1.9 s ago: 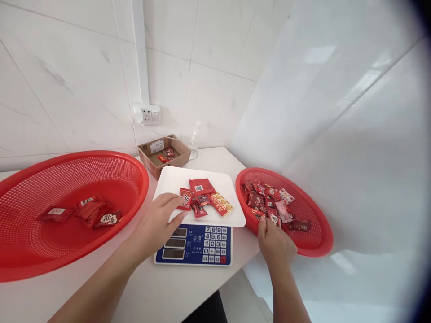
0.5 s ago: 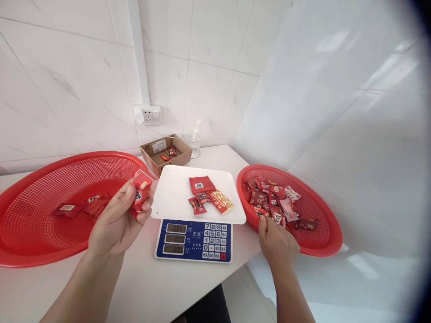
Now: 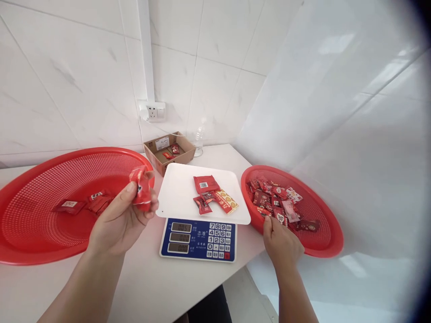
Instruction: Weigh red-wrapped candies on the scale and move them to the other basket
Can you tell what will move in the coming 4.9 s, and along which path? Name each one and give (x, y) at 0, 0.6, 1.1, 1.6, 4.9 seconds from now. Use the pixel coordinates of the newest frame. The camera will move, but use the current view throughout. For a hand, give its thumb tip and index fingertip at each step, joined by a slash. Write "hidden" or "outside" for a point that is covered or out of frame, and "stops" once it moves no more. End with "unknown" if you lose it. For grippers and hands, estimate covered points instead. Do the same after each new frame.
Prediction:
red candy packet with clear edge: (143, 187) (126, 188) (120, 190) (111, 197) hidden
yellow and red biscuit packet: (225, 201) (217, 199) (213, 200) stops
left hand: (141, 186)/(151, 178) (127, 183)/(136, 183) (116, 180)/(135, 185) (111, 187)/(126, 202) unknown
right hand: (269, 218)/(268, 223) (212, 202)/(214, 195) (236, 202)/(237, 192) (252, 207)/(252, 204) (272, 219)/(267, 214)

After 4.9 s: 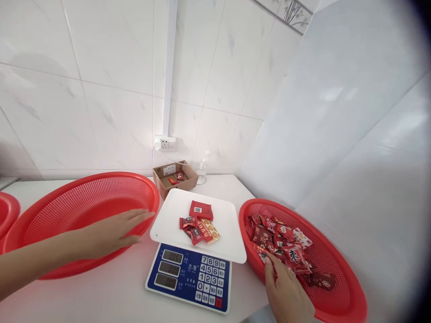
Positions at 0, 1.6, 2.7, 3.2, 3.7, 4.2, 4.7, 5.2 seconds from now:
yellow and red biscuit packet: (208, 231) hidden (131, 208) stops
plain red snack packet: hidden hidden hidden hidden hidden (257, 200) (179, 214) (179, 214)
small dark red packet: hidden hidden hidden hidden hidden hidden (215, 216) (214, 226)
right hand: (270, 261)/(268, 255) (268, 263)/(266, 256) (270, 261)/(264, 255) (263, 239)/(265, 225) (248, 226)/(251, 222) (268, 207)/(261, 204) (208, 207)/(206, 201) (207, 210)/(206, 208)

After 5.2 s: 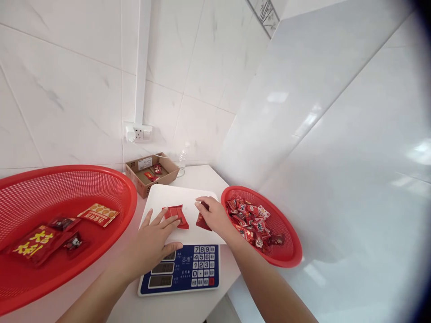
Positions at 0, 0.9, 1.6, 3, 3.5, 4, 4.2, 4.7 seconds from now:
small dark red packet: (204, 217) (215, 204) (215, 204) hidden hidden hidden hidden hidden
left hand: (182, 244)/(183, 221) (174, 236)/(175, 217) (171, 242)/(174, 216) (170, 244)/(174, 221) (171, 247)/(175, 222) (170, 247)/(175, 222) (169, 245)/(174, 221) (167, 249)/(177, 224)

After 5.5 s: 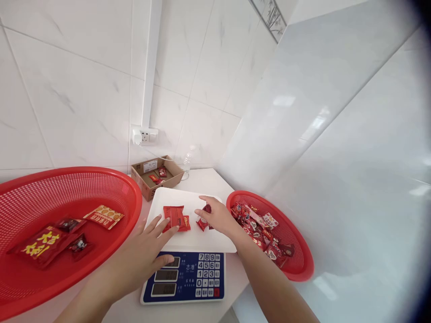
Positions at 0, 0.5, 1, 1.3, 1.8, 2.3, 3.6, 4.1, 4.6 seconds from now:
plain red snack packet: (174, 218) (174, 218) (174, 218) (174, 218) (174, 218) (174, 218) (173, 211) (175, 210) (181, 213)
red candy with black and white logo: (207, 214) (199, 225) (197, 234) stops
left hand: (171, 253)/(179, 227) (170, 254)/(177, 227) (171, 254)/(178, 228) (163, 235)/(171, 218) (163, 221)/(168, 214) (175, 235)/(180, 223) (195, 238)/(191, 219) (192, 237)/(187, 218) (192, 227)/(188, 210)
right hand: (197, 209)/(199, 196) (194, 210)/(193, 200) (196, 232)/(194, 219) (242, 234)/(241, 226) (249, 240)/(248, 247) (249, 241)/(248, 249) (247, 241)/(246, 246) stops

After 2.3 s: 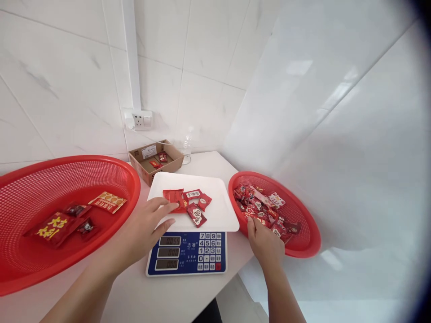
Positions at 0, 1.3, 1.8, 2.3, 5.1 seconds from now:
plain red snack packet: (174, 199) (172, 194) (174, 194) (181, 196) (180, 208)
left hand: (171, 217)/(177, 206) (194, 219)/(191, 202) (191, 218)/(186, 201) (191, 209)/(187, 193) (53, 188)/(61, 173)

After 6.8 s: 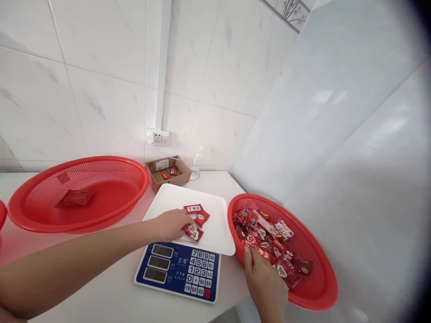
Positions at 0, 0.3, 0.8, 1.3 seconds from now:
red candy with black and white logo: (193, 231) (180, 221) (151, 212) (119, 202)
left hand: (182, 232)/(192, 232) (168, 225)/(179, 217) (148, 191)/(149, 181) (205, 223)/(205, 215)

